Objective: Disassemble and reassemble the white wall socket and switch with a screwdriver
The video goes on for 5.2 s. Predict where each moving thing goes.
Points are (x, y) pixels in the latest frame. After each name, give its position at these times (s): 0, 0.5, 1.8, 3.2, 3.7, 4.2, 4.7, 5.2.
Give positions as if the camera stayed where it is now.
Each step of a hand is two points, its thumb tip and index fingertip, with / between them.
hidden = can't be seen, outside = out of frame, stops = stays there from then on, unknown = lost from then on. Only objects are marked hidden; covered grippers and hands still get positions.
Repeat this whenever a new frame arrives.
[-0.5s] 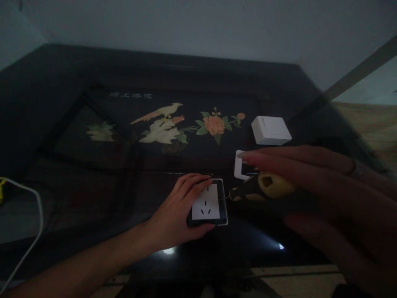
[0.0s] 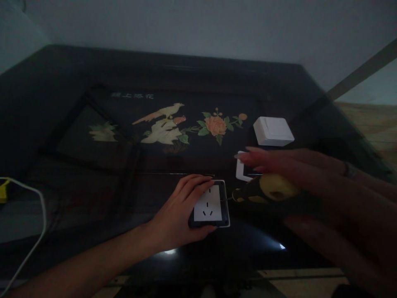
yellow and black screwdriver: hidden hidden (257, 207) (269, 208) (255, 210) (249, 198) (259, 170) (228, 167)
left hand: (212, 227)/(216, 183) (211, 226)/(216, 184) (211, 227)/(216, 183) (203, 203)/(213, 184) (203, 203)/(214, 185) (204, 202)/(215, 185) (198, 190)/(208, 180) (191, 175)/(200, 174)

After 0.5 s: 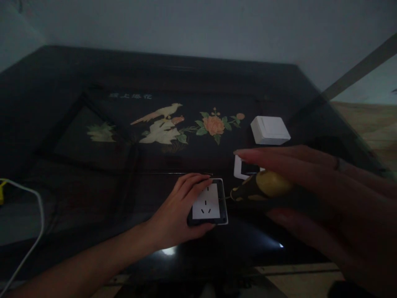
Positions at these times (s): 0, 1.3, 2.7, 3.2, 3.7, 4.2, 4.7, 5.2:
yellow and black screwdriver: hidden (252, 200) (263, 201) (249, 202) (245, 192) (256, 168) (226, 166) (225, 165)
left hand: (210, 223)/(215, 182) (210, 225)/(215, 181) (201, 201)/(211, 183) (202, 201)/(212, 183) (203, 200)/(213, 183) (197, 188)/(207, 178) (189, 174)/(198, 173) (210, 171)/(214, 170)

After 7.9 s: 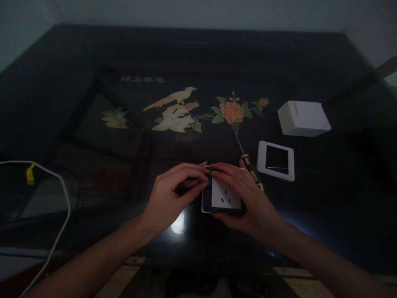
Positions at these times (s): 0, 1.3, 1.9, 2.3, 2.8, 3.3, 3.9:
small metal screw: (208, 182) (210, 183) (207, 179) (211, 185) (213, 188) stops
left hand: (205, 183)/(209, 182) (205, 183)/(209, 183) (203, 180)/(207, 180) (206, 184)/(211, 185) (209, 187)/(213, 187) stops
right hand: (218, 208)/(210, 176) (217, 208)/(209, 176) (231, 216)/(226, 168) (230, 219)/(225, 172) (228, 215)/(224, 173) stops

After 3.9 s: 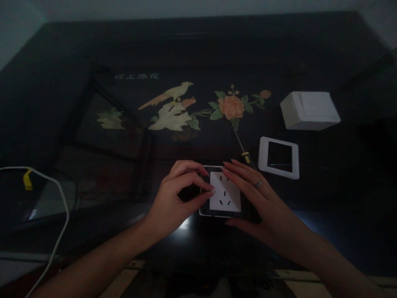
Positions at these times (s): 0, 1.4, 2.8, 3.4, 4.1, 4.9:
yellow and black screwdriver: (246, 156) (246, 156) (234, 147) (170, 148) (151, 156) (155, 159)
left hand: (210, 188)/(211, 191) (205, 185)/(208, 185) (272, 177)/(270, 178) (153, 120)/(146, 91) unknown
right hand: (228, 213)/(220, 172) (228, 214)/(220, 174) (319, 158)/(308, 147) (229, 218)/(228, 172) (232, 214)/(225, 173) (231, 214)/(225, 173)

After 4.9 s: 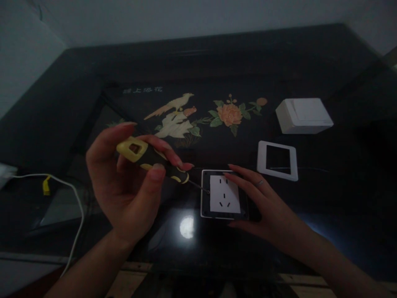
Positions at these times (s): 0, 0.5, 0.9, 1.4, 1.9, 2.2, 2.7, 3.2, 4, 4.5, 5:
yellow and black screwdriver: (160, 164) (185, 178) (225, 189) (211, 189) (200, 188) (204, 168) (211, 184) (212, 183) (204, 178) (203, 180) (203, 182)

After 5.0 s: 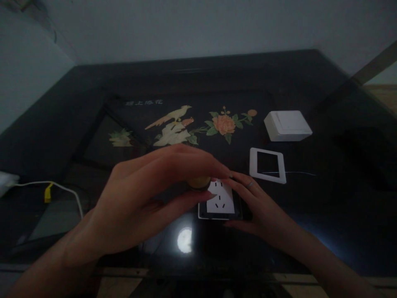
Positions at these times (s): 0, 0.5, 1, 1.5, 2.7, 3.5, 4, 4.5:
yellow and black screwdriver: (200, 182) (200, 180) (200, 182) (199, 182) (198, 164) (199, 180) (200, 184) (208, 197)
left hand: (211, 195)/(223, 178) (206, 192)/(220, 169) (207, 192)/(224, 171) (208, 192)/(221, 173) (211, 190)/(221, 184) (208, 196)/(225, 169) (214, 199)/(219, 172) (225, 222)/(230, 187)

